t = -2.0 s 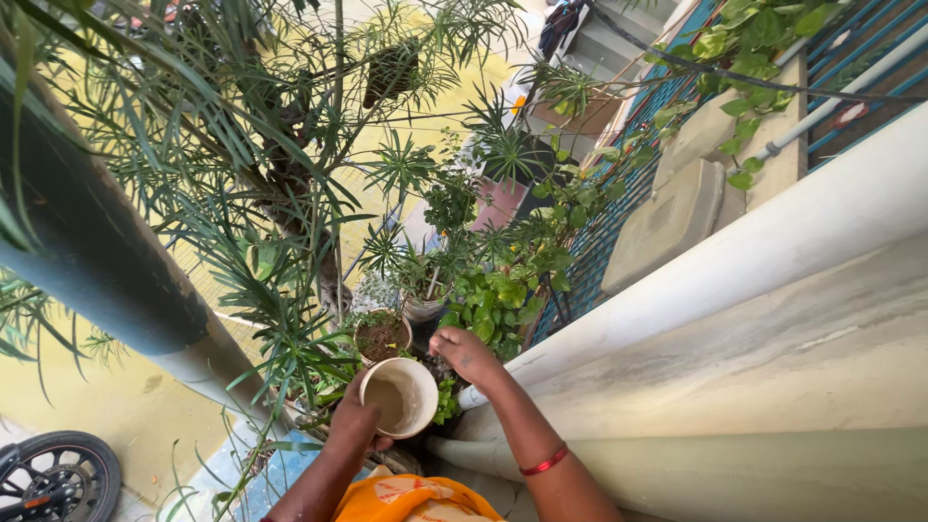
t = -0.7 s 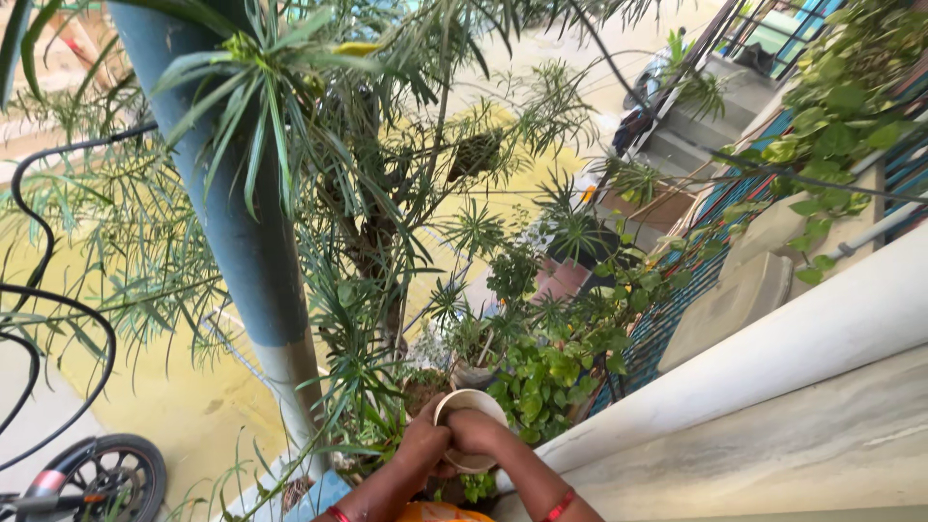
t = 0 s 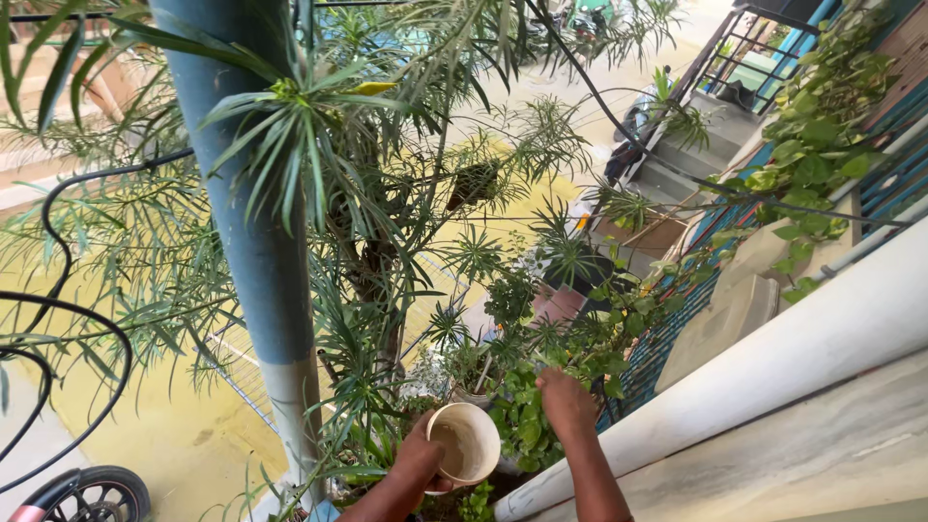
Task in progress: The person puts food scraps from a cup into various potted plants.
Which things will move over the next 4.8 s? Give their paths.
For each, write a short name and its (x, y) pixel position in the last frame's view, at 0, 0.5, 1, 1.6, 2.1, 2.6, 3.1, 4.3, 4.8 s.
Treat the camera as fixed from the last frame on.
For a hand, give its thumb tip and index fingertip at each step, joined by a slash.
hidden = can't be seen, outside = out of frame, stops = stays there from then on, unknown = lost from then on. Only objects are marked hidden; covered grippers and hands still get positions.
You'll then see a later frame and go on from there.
white plastic cup: (463, 444) (467, 441) (479, 448) (465, 442) (460, 438) (465, 438) (468, 444) (445, 435) (458, 439)
left hand: (434, 457)/(434, 412) (450, 451)/(449, 410) (463, 449)/(456, 414) (444, 451)/(443, 412) (434, 451)/(438, 408) (445, 447)/(443, 408) (451, 455)/(448, 413) (425, 450)/(421, 410) (436, 455)/(432, 412)
right hand: (541, 381)/(542, 385) (464, 440)/(460, 439) (465, 462)/(458, 459) (534, 371)/(533, 385) (531, 380)/(537, 396) (467, 428)/(472, 431) (449, 434)/(452, 445) (536, 372)/(533, 378) (480, 397)/(480, 401)

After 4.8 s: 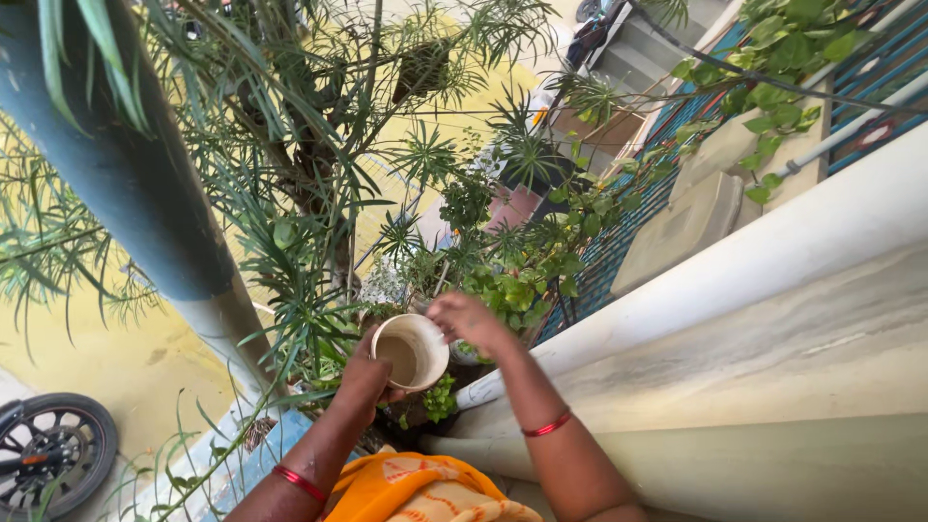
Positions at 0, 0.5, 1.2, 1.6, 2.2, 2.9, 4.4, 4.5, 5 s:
white plastic cup: (410, 352) (421, 354) (411, 351) (377, 348) (369, 343) (358, 342) (399, 342) (400, 340) (381, 343)
left hand: (388, 369)/(382, 327) (398, 368)/(394, 323) (397, 361)/(381, 326) (357, 365)/(348, 325) (349, 361)/(335, 325) (337, 361)/(324, 324) (377, 357)/(365, 316) (379, 357)/(366, 315) (363, 359)/(355, 317)
right hand: (432, 310)/(432, 313) (389, 344)/(382, 350) (473, 309)/(482, 323) (529, 302)/(535, 323) (482, 285)/(482, 302) (453, 252)/(452, 272) (465, 307)/(457, 310) (420, 329)/(421, 334) (370, 338)/(369, 353)

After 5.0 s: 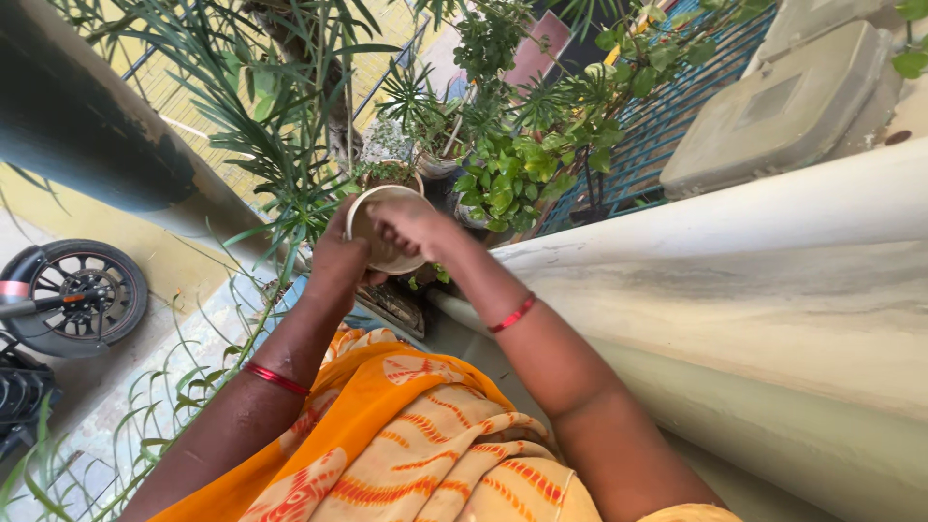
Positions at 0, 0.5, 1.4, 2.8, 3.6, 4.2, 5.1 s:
white plastic cup: (390, 229) (330, 239) (314, 243) (324, 246) (395, 265) (359, 251) (403, 257)
left hand: (369, 248)/(359, 197) (309, 262)/(291, 217) (292, 268)/(268, 229) (302, 269)/(290, 220) (370, 278)/(364, 234) (335, 268)/(332, 233) (380, 269)/(377, 225)
right hand: (379, 220)/(378, 236) (336, 156)/(344, 180) (364, 189)/(352, 170) (442, 33)/(433, 26) (372, 293)/(375, 291) (483, 23)/(472, 18) (377, 282)/(382, 282)

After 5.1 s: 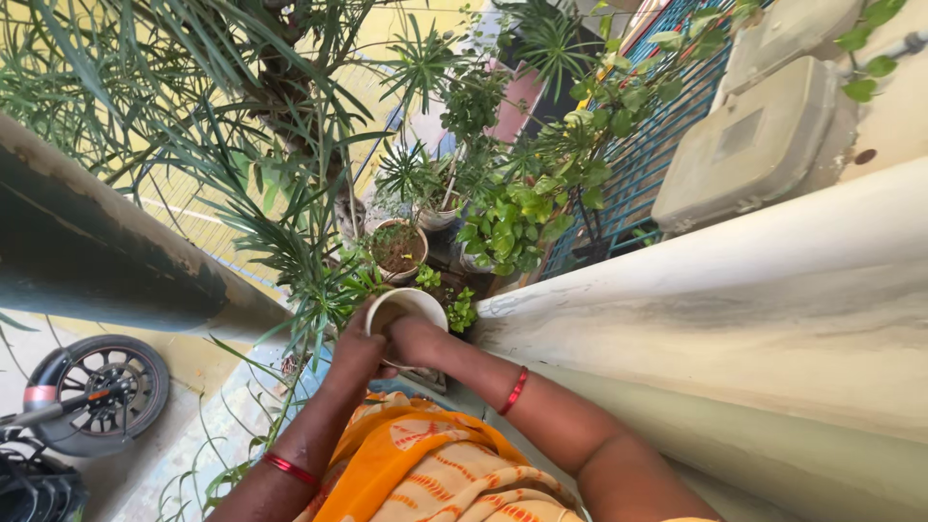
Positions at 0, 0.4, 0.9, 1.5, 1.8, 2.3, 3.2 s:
white plastic cup: (406, 326) (431, 329) (415, 323) (416, 324) (429, 326) (425, 320) (410, 323)
left hand: (385, 343)/(377, 299) (412, 345)/(402, 295) (392, 341)/(385, 295) (394, 341)/(384, 296) (403, 342)/(402, 293) (402, 338)/(393, 291) (386, 344)/(377, 296)
right hand: (384, 352)/(390, 350) (419, 334)/(423, 333) (496, 280)/(500, 294) (451, 308)/(446, 308) (401, 355)/(405, 349) (505, 252)/(492, 247) (496, 273)/(487, 241)

